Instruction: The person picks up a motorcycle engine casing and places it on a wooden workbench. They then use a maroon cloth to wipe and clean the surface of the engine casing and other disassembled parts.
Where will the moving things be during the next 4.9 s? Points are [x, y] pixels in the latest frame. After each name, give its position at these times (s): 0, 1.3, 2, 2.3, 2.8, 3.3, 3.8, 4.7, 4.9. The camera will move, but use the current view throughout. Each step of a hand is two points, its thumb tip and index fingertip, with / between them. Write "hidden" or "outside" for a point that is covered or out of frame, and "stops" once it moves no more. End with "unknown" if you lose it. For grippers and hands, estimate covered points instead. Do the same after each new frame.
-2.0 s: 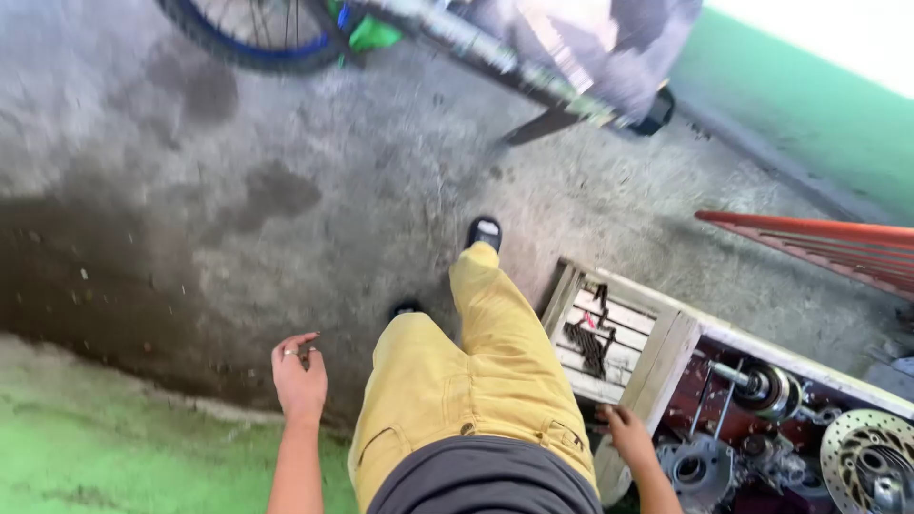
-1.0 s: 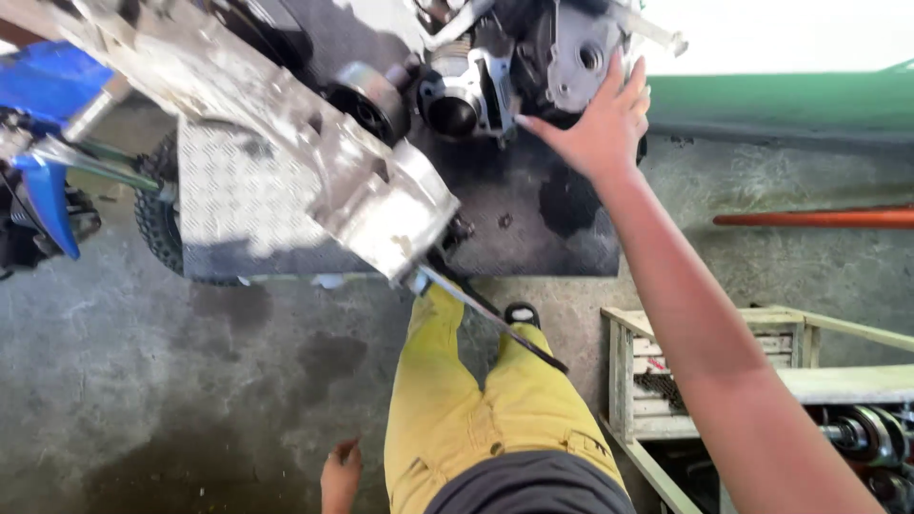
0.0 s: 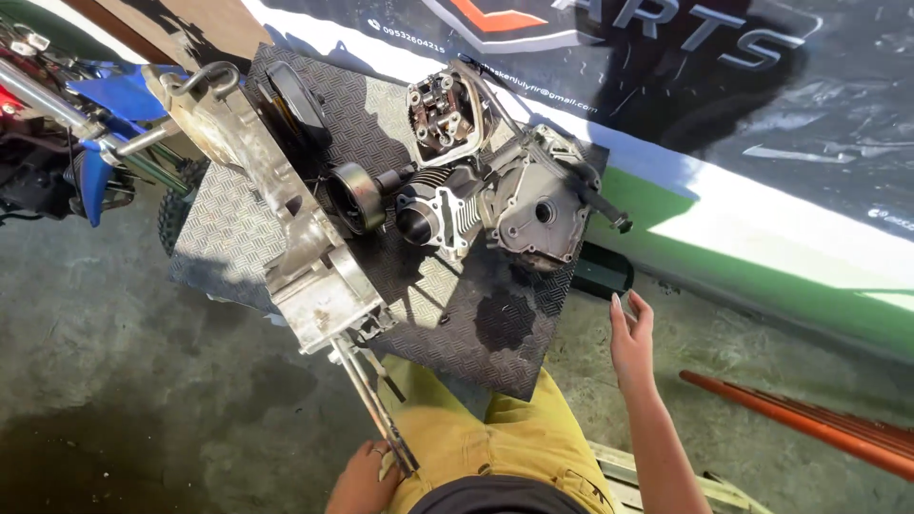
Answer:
grey engine casing with flat cover face: [540, 207] [550, 154] [539, 156] [532, 147] [509, 115] [491, 114] [478, 154] [456, 211] [462, 215]
cylinder head with braided hose: [447, 117] [447, 117] [447, 117] [447, 117] [370, 1] outside [221, 26] outside outside
left hand: [398, 470]/[393, 449] [535, 193]/[525, 208] [513, 189]/[484, 199] [517, 177]/[484, 188] [496, 158]/[479, 175] [490, 142]/[473, 162] [457, 181]/[449, 201] [428, 265]/[417, 269] [432, 268]/[422, 275]
right hand: [616, 307]/[630, 296] [664, 359]/[661, 361] [612, 210]/[595, 219] [624, 109]/[601, 138] [583, 62]/[583, 80] [541, 21]/[561, 56] outside [533, 108]/[544, 102] [522, 222]/[515, 231]

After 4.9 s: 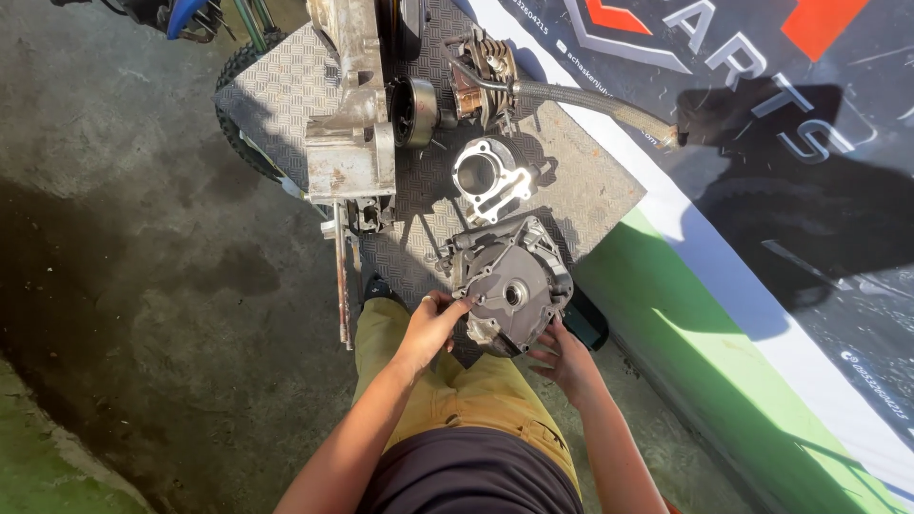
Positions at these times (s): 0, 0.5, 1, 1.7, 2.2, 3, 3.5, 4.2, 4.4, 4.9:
grey engine casing with flat cover face: [510, 291] [505, 316] [543, 339] outside outside outside outside outside outside outside
left hand: [470, 303]/[457, 310] [463, 335]/[455, 337] [491, 351]/[479, 358] [499, 483]/[488, 498] outside outside outside outside outside outside
right hand: [557, 319]/[547, 329] [532, 352]/[524, 359] [562, 382]/[549, 387] outside outside outside outside outside outside outside

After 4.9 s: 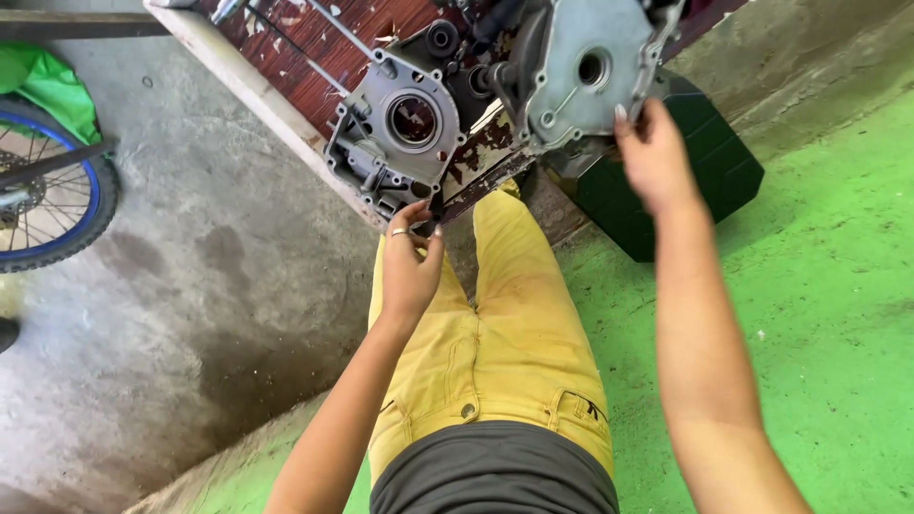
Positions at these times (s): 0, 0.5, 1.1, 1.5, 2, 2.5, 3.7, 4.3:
grey engine casing with flat cover face: [593, 64] [571, 92] [696, 139] stops
left hand: [437, 231]/[424, 205] [368, 288]/[364, 270] [448, 222]/[387, 155] [438, 210]/[431, 163] [399, 202]/[369, 130] [400, 249]/[358, 197] [424, 305]/[417, 280] [441, 366]/[429, 351]
right hand: [617, 112]/[618, 108] [593, 139]/[600, 136] [597, 185]/[600, 173] [623, 235]/[627, 223] [563, 228]/[567, 215] [611, 291]/[620, 288] [712, 456]/[707, 450] [831, 276]/[843, 273]

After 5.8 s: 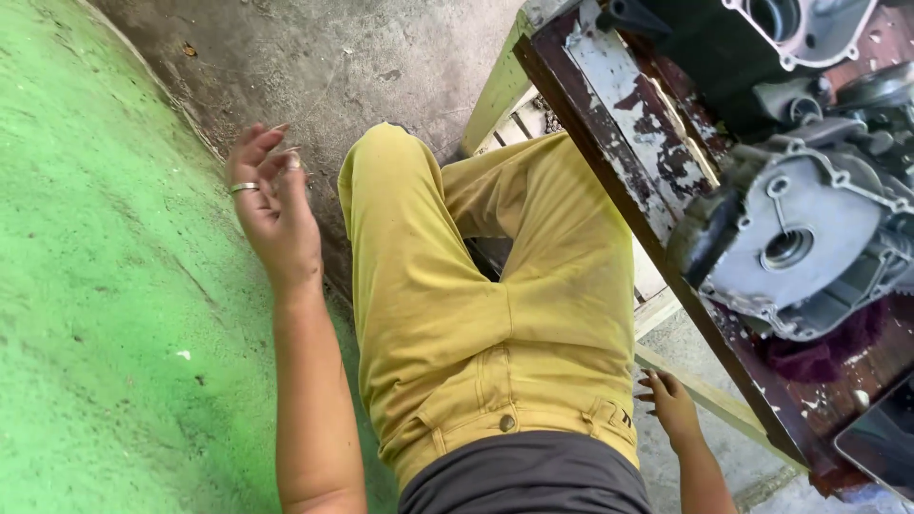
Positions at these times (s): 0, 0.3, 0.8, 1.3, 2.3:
left hand: [301, 164]/[284, 137] [326, 207]/[306, 175] [344, 221]/[328, 184] [381, 149]/[371, 110] [446, 68]/[454, 28]
right hand: [655, 375]/[647, 375] [657, 361]/[647, 360] [665, 352]/[655, 350] [651, 350]/[643, 352] [656, 379]/[657, 386]

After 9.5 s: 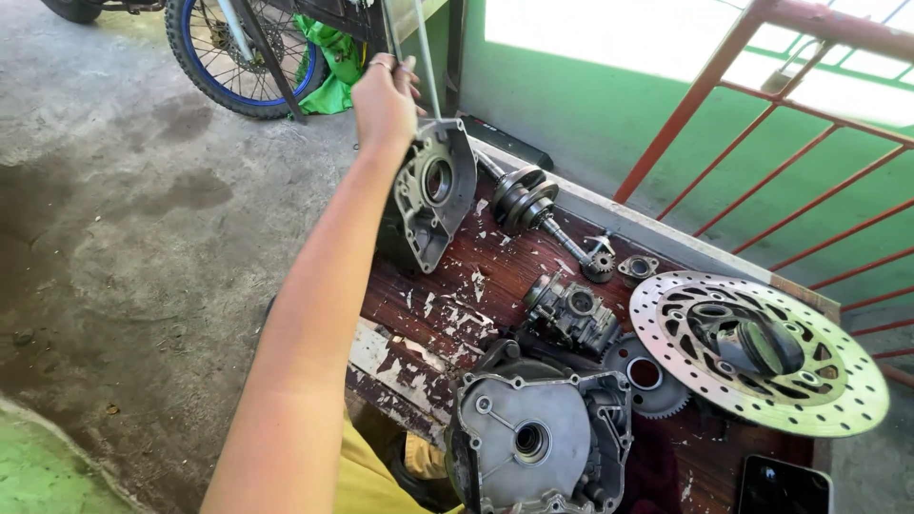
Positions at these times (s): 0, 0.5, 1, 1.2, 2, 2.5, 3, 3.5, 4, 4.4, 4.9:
grey engine casing with flat cover face: [537, 440] [537, 440] [537, 440] [537, 440] [537, 440] [543, 445] [438, 411] [409, 398] [409, 398] [409, 398] [410, 386]
crankcase half with long studs: [426, 193] [420, 192] [326, 276] stops
maroon cloth: [653, 471] [653, 471] [653, 471] [653, 471] [653, 471] [653, 471] [653, 471] [653, 471] outside [436, 432] [449, 399]
left hand: [407, 63]/[408, 67] [401, 121]/[368, 111] [407, 278]/[413, 251] [402, 386]/[406, 362] [413, 469]/[410, 427] [516, 435]/[487, 379] [305, 411]/[254, 392] outside/[364, 501] outside [495, 490]/[486, 449] [504, 466]/[494, 426]

